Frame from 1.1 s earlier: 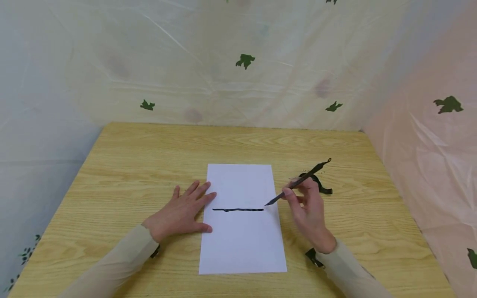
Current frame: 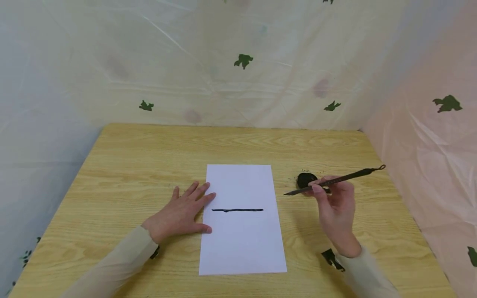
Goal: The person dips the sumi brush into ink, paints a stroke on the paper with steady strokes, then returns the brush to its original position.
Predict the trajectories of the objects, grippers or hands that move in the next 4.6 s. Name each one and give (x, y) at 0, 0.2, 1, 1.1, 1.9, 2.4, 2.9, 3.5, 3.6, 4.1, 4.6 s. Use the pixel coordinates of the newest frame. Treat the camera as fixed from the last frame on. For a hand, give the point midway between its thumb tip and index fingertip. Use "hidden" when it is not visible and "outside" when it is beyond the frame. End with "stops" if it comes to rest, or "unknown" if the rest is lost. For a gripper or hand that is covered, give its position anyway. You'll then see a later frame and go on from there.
black sumi brush: (334, 181) (346, 180) (363, 184) (360, 185) (322, 202) (318, 209) (319, 212) stops
right hand: (321, 183) (331, 183) (349, 181) (347, 182) (324, 201) (322, 209) (323, 214) (324, 214) (324, 215) (325, 216) (328, 210)

